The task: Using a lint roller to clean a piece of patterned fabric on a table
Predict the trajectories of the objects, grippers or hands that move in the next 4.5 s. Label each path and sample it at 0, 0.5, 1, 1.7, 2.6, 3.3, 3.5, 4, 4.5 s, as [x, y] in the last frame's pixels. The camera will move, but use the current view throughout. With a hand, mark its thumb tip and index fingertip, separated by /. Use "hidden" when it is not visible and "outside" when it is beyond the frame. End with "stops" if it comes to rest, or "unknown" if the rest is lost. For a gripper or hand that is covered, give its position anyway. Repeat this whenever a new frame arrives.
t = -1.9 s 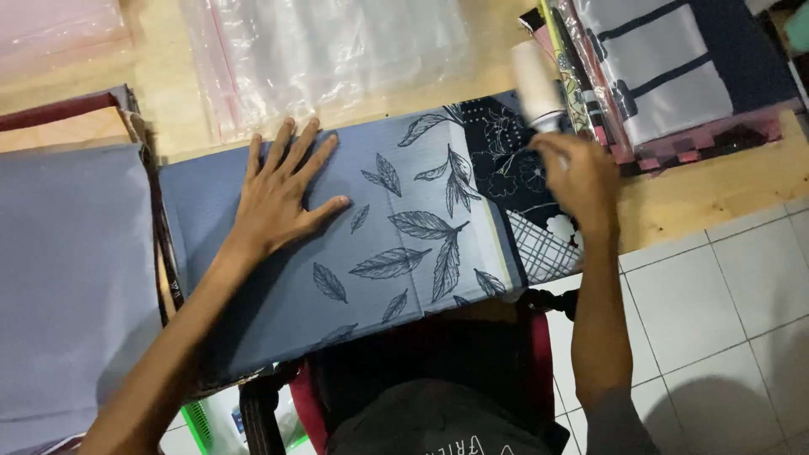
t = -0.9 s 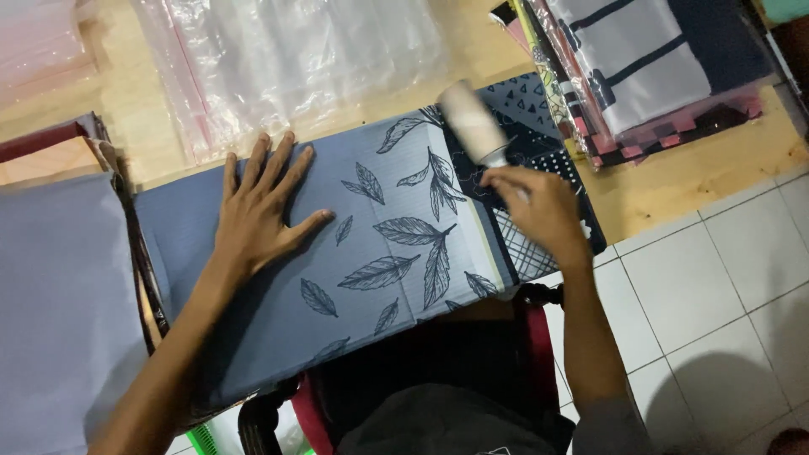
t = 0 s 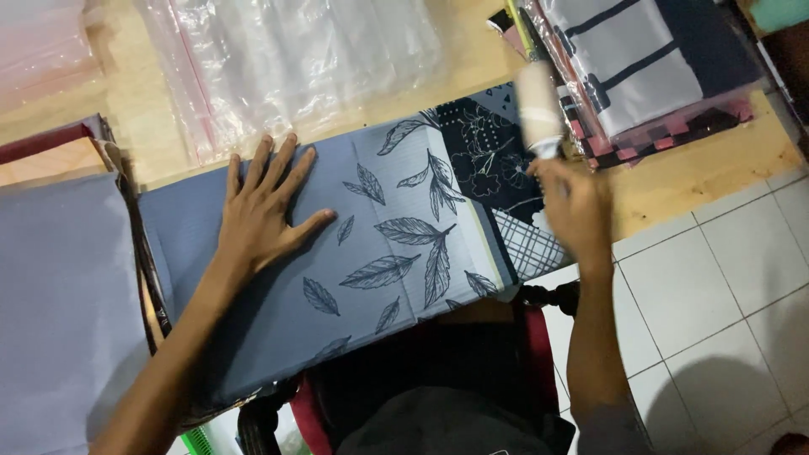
lint roller with white handle: [540, 111] [558, 150] [493, 232] [562, 239] [504, 245] [547, 235] [458, 266] [448, 251] [582, 201]
left hand: [335, 215]/[316, 151] [332, 216]/[316, 149] [342, 253]/[345, 183] [341, 266]/[343, 185] [374, 306]/[350, 236] stops
right hand: [545, 172]/[530, 175] [562, 208]/[548, 208] [510, 301]/[500, 290] [570, 306]/[552, 299] [515, 323]/[499, 320] [547, 309]/[530, 303] [484, 329]/[469, 328] [469, 327]/[450, 318] [582, 261]/[565, 259]

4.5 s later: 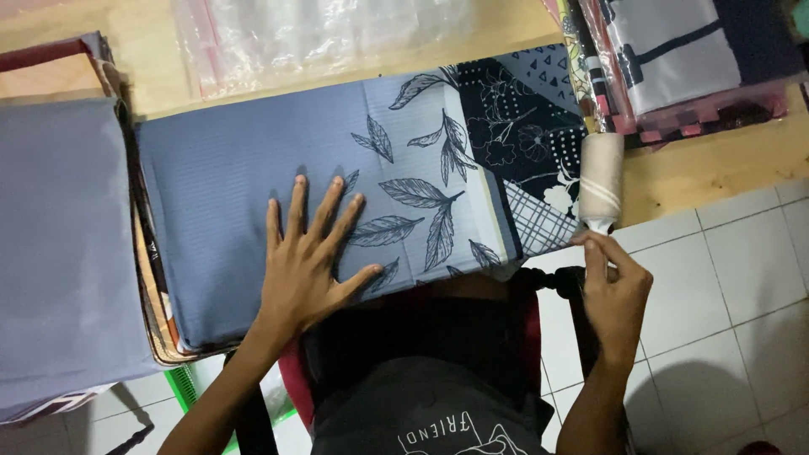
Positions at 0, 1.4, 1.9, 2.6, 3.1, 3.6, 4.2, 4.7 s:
lint roller with white handle: [600, 183] [470, 96] [454, 114] [394, 175] [363, 56] [385, 178] [372, 205] [249, 108]
left hand: [382, 270]/[362, 195] [353, 186]/[328, 114] [353, 180]/[328, 109] [437, 321]/[457, 260] [425, 301]/[445, 243] [290, 148]/[285, 98] [334, 265]/[311, 222] [347, 320]/[334, 278]
right hand: [592, 245]/[574, 242] [491, 162]/[477, 156] [476, 185]/[464, 182] [453, 184]/[439, 162] [422, 74]/[415, 57] [441, 184]/[442, 165] [429, 215]/[414, 193] [313, 114]/[305, 98]

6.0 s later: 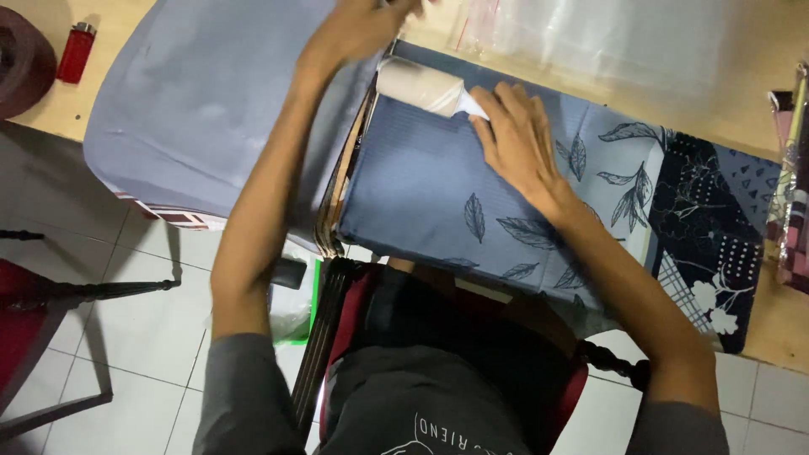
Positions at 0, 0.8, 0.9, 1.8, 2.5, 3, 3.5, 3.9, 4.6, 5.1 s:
lint roller with white handle: [427, 90] [403, 226] [410, 218] [459, 254] [528, 282] [608, 311] [717, 346] [647, 246] [664, 180] [754, 190]
left hand: [408, 3]/[419, 18] [365, 97]/[402, 88] [341, 135]/[377, 125] [415, 212]/[411, 153] [408, 213]/[403, 153] [401, 213]/[398, 153] [400, 213]/[393, 152] [492, 204]/[513, 155] [515, 184]/[544, 136] [517, 185]/[544, 137]
right hand: [476, 116]/[474, 99] [413, 299]/[410, 292] [393, 290]/[382, 287] [451, 316]/[433, 325] [520, 347]/[501, 345] [585, 374]/[573, 376] [683, 391]/[656, 392] [616, 310]/[644, 307] [628, 237]/[651, 230] [710, 239]/[739, 232]

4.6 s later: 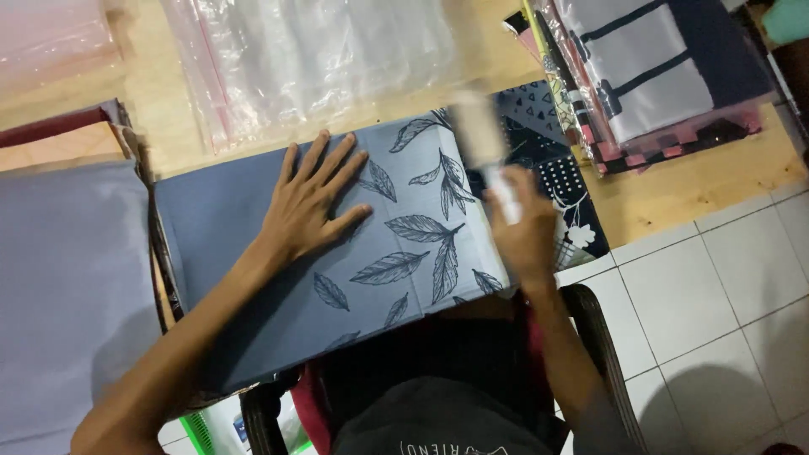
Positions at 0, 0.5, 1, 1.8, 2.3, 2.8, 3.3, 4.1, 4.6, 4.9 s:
lint roller with white handle: [482, 133] [550, 97] [520, 107] [566, 159] [554, 202] [487, 251] [426, 295] [465, 285] [471, 285] [546, 244]
left hand: [371, 211]/[368, 155] [372, 211]/[369, 156] [372, 210]/[368, 155] [374, 224]/[366, 154] [369, 224]/[361, 148] [365, 221]/[358, 147] [399, 313]/[405, 209] stops
right hand: [488, 193]/[499, 178] [548, 153]/[562, 137] [526, 163]/[537, 145] [562, 216]/[578, 204] [548, 264]/[568, 247] [504, 321]/[520, 298] [448, 361]/[459, 340] [482, 353]/[495, 329] [487, 360]/[501, 333] [553, 310]/[566, 294]

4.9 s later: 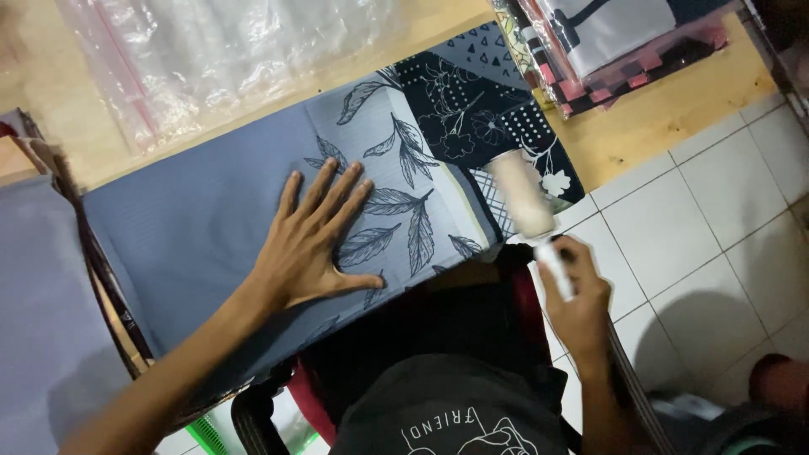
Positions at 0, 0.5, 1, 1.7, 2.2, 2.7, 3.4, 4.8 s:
lint roller with white handle: [525, 200] [450, 228] [467, 226] [449, 201] [506, 152] [390, 180] [411, 132] [288, 305]
left hand: [383, 292]/[369, 180] [386, 290]/[372, 178] [390, 289]/[374, 179] [393, 280]/[364, 165] [355, 245]/[313, 143] [358, 244]/[313, 141] [360, 246]/[317, 147] [250, 301]/[224, 255]
right hand: [540, 265]/[551, 246] [477, 292]/[487, 265] [483, 295]/[496, 272] [473, 269]/[483, 247] [515, 217]/[529, 196] [428, 238]/[432, 207] [443, 191]/[442, 174] [348, 370]/[345, 383]

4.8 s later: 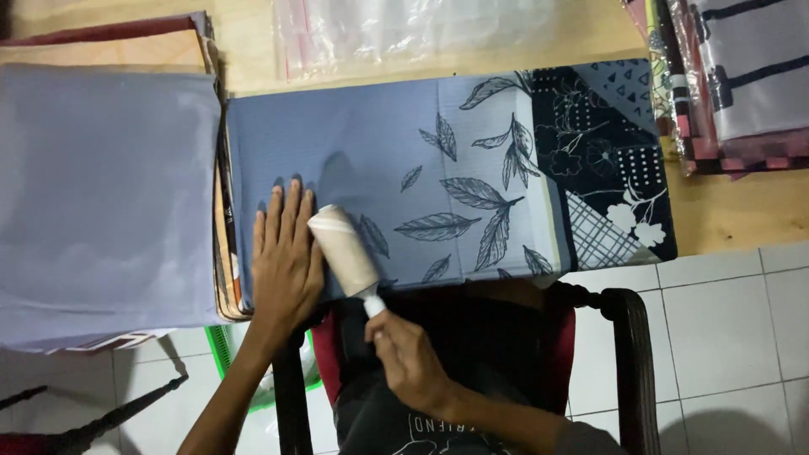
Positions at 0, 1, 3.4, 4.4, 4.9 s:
lint roller with white handle: [346, 255] [586, 12] [552, 94] [660, 255] [712, 333]
blue leaf-patterned fabric: [436, 187] [439, 174] [435, 259] [450, 347] [443, 309]
left hand: [316, 239]/[311, 190] [318, 85]/[299, 66] [343, 181]/[317, 128] [460, 443]/[477, 406] outside/[372, 419]
right hand: [378, 334]/[371, 344] [619, 58]/[612, 42] [591, 93]/[583, 92] unknown

